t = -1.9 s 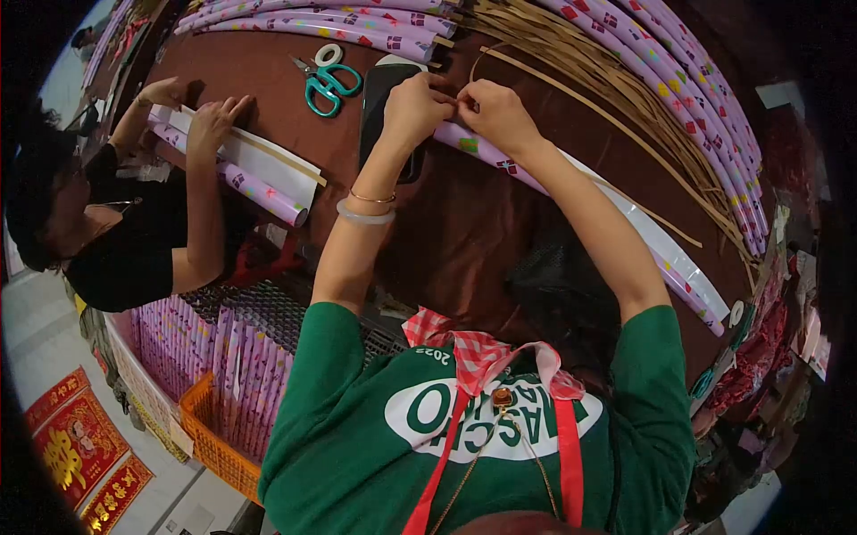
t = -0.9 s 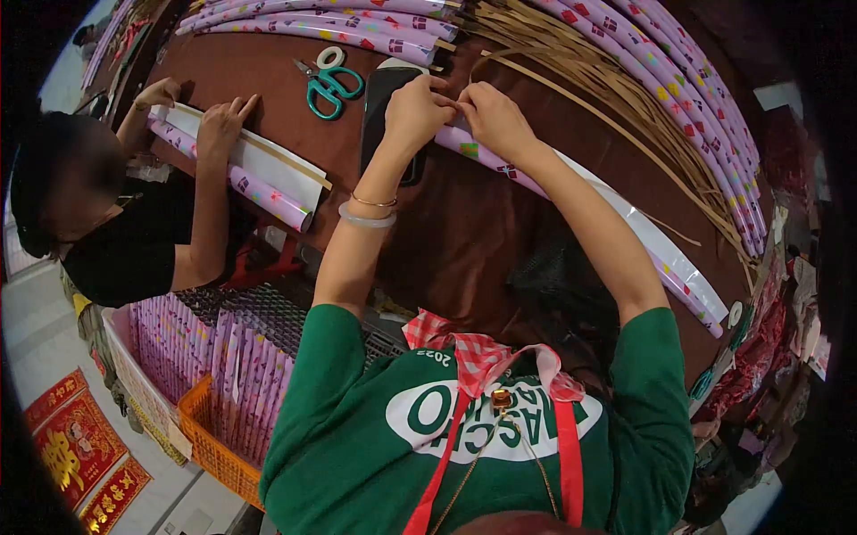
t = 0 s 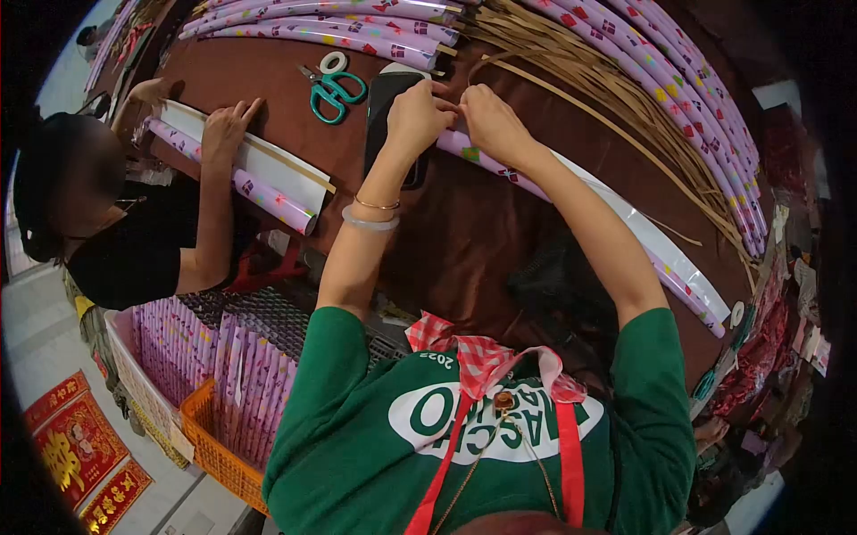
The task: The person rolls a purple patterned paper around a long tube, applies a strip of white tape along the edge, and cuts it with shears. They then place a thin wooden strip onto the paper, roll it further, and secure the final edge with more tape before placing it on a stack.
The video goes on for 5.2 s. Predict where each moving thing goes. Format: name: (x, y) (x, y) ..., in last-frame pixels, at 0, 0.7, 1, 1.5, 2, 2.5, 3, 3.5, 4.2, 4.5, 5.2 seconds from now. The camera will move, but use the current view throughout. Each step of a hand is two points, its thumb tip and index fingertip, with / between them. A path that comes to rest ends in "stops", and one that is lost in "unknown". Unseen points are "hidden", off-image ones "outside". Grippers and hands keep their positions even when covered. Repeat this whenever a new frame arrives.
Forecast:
purple patterned wrapping paper roll: (536, 186) (568, 201) (579, 213) (577, 208) (570, 204) (572, 204) (578, 206) (610, 229) stops
thin brown wooden strip: (651, 219) (637, 228) (714, 295) (785, 435) (720, 349) (742, 446) (727, 434) (671, 392) (644, 360) (643, 348) (611, 274)
white tape backing strip: hidden (580, 137) (715, 263) (665, 259) (654, 221) (733, 384) (736, 380) hidden hidden hidden hidden
left hand: (451, 115)/(443, 94) (453, 113)/(439, 94) (447, 110)/(443, 96) (442, 106)/(441, 93) (439, 104)/(429, 77) (439, 103)/(424, 67) (436, 85)/(419, 72) (681, 330)/(681, 318) (596, 328)/(627, 323) (586, 318)/(602, 296) (496, 194)/(498, 186)
right hand: (467, 111)/(466, 105) (638, 142)/(636, 140) (787, 326)/(786, 323) (780, 426)/(785, 422) (685, 268)/(688, 267) (751, 458)/(740, 466) (768, 410)/(776, 407) (681, 411)/(672, 390) (657, 375)/(663, 366) (653, 365)/(656, 353) (668, 333)/(666, 329)

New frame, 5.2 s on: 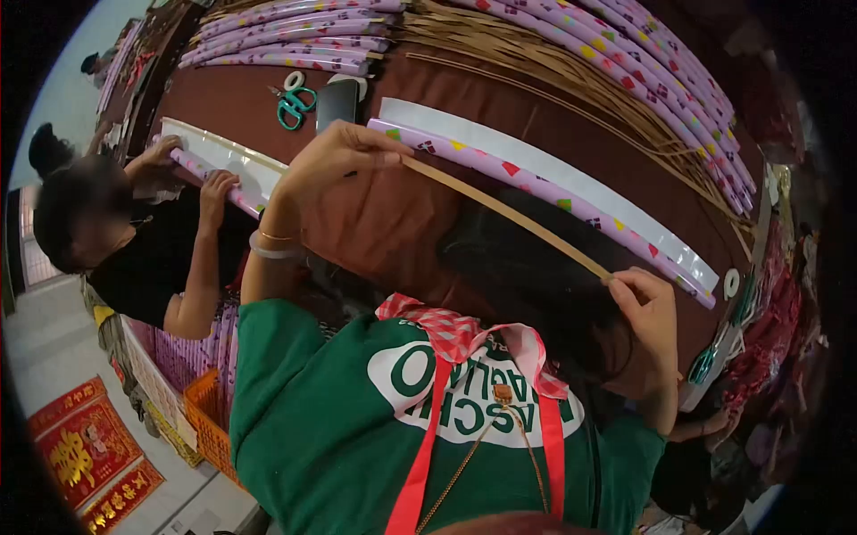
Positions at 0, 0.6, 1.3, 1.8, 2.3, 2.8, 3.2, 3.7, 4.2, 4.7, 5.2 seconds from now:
thin brown wooden strip: (520, 221) (534, 153) (550, 163) (596, 193) stops
left hand: (393, 161)/(400, 155) (388, 105)/(381, 102) (382, 104)/(377, 103) (379, 101)/(373, 102) (373, 99)/(369, 100) (373, 102)/(368, 102) stops
right hand: (612, 286)/(611, 283) (655, 241)/(653, 246) (685, 246)/(682, 249) (719, 282)/(716, 283) (717, 284)/(724, 281) (711, 281)/(717, 278) (711, 280)/(716, 276) (710, 279)/(717, 276) (710, 283)/(718, 279) (711, 284)/(718, 280) (721, 285)/(724, 281)

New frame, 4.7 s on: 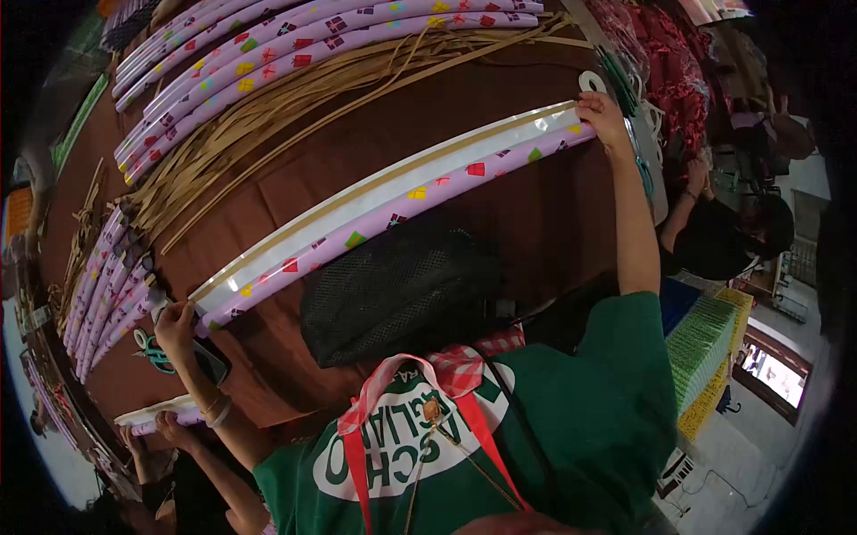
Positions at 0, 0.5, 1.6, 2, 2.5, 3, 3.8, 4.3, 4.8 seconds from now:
thin brown wooden strip: (374, 183) (374, 185) (323, 204) (299, 208) (292, 215) (300, 216) (382, 179) (417, 160) (333, 201)
teal-handled shears: (645, 175) (645, 175) (645, 175) (645, 175) (645, 175) (645, 175) (645, 175) (634, 175) (526, 187)
left hand: (185, 302)/(185, 304) (186, 303)/(185, 305) (192, 304)/(188, 303) (190, 301)/(171, 303) (181, 311)/(172, 308) (222, 309)/(211, 297) (227, 283)/(220, 280) (236, 259)/(230, 253) (166, 357)/(160, 351)
right hand: (574, 108)/(577, 96) (583, 101)/(584, 93) (456, 148)/(458, 143) (356, 198)/(359, 192) (327, 221)/(326, 214) (327, 219)/(326, 212) (410, 170)/(405, 163) (646, 176)/(658, 170) (642, 189)/(642, 174)

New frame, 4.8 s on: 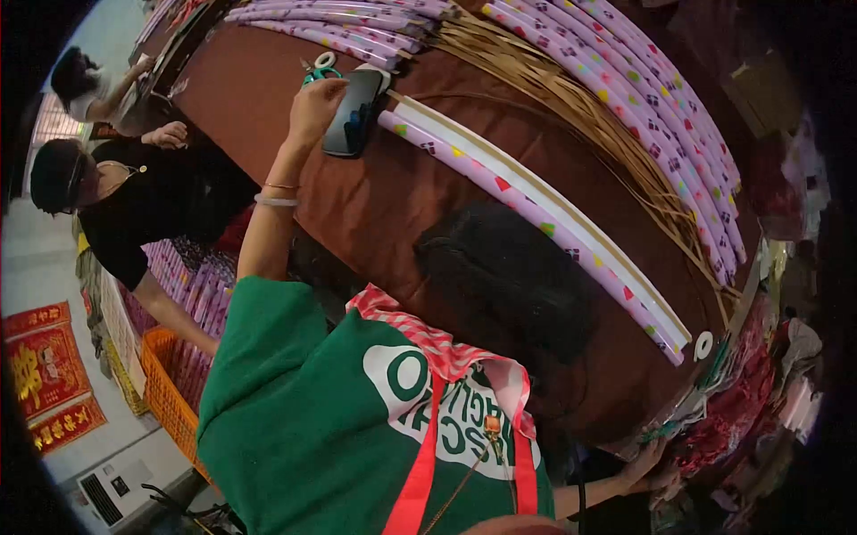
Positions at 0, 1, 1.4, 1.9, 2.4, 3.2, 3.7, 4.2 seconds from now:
thin brown wooden strip: (556, 201) (545, 188) (550, 190) (558, 195) (562, 202) (556, 211) (556, 211) (580, 246)
teal-handled shears: (630, 334) (426, 65) (426, 65) (420, 69) (421, 68) (641, 174) (681, 398) (671, 400)
left hand: (345, 89)/(345, 82) (383, 92)/(381, 86) (382, 92)/(380, 86) (383, 92)/(380, 86) (384, 91)/(381, 87) (257, 256)/(254, 239) (495, 179)/(505, 168) (628, 263)/(634, 266)
right hand: (657, 428)/(663, 423) (434, 59)/(428, 40) (435, 57)/(430, 39) (423, 62)/(419, 45) (416, 66)/(414, 48) (617, 166)/(644, 171) (677, 390)/(679, 409) (690, 392)/(689, 402)

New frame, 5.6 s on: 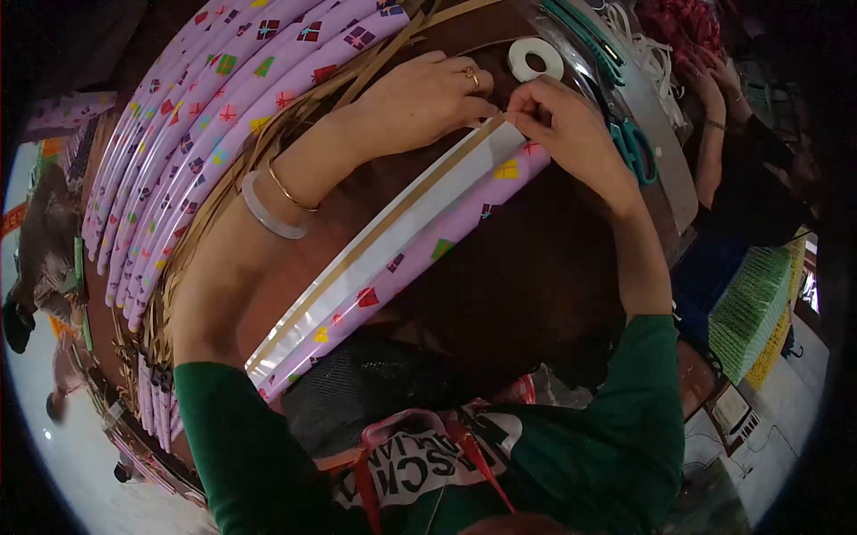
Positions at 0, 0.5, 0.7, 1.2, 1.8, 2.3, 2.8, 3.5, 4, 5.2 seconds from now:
purple patterned wrapping paper roll: (395, 267) (395, 267) (395, 267) (349, 314) (325, 324) (317, 338) (305, 336) (292, 350) (295, 353) (306, 332)
thin brown wooden strip: (368, 238) (365, 244) (367, 241) (316, 298) (313, 285) (315, 273) stops
left hand: (476, 124)/(490, 114) (469, 125)/(488, 107) (471, 116)/(490, 96) (232, 378)/(229, 367) (251, 374)/(252, 364) (262, 395)/(246, 379) (261, 402)/(243, 394) (263, 401)/(238, 393) (257, 404)/(237, 396) (253, 402)/(229, 394)
right hand: (517, 117)/(521, 105) (516, 117)/(520, 105) (513, 116)/(516, 105) (475, 231)/(473, 206) (407, 183)/(415, 179) (351, 329)/(342, 302) (397, 296)/(365, 276) (385, 296)/(356, 279) (392, 296)/(364, 279) (395, 281)/(359, 260)

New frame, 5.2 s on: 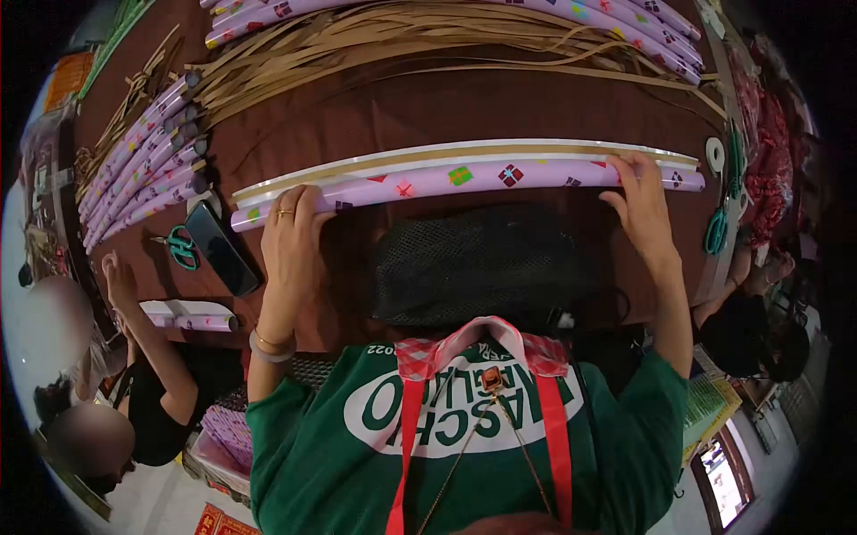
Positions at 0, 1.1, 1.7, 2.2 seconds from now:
purple patterned wrapping paper roll: (469, 177) (474, 172) (484, 166) (498, 164)
left hand: (325, 213)/(310, 180) (316, 214)/(321, 183) (333, 209)/(323, 171) (432, 186)/(451, 154)
right hand: (611, 191)/(614, 159) (593, 192)/(597, 170) (597, 184)/(597, 164) (597, 180)/(598, 157)

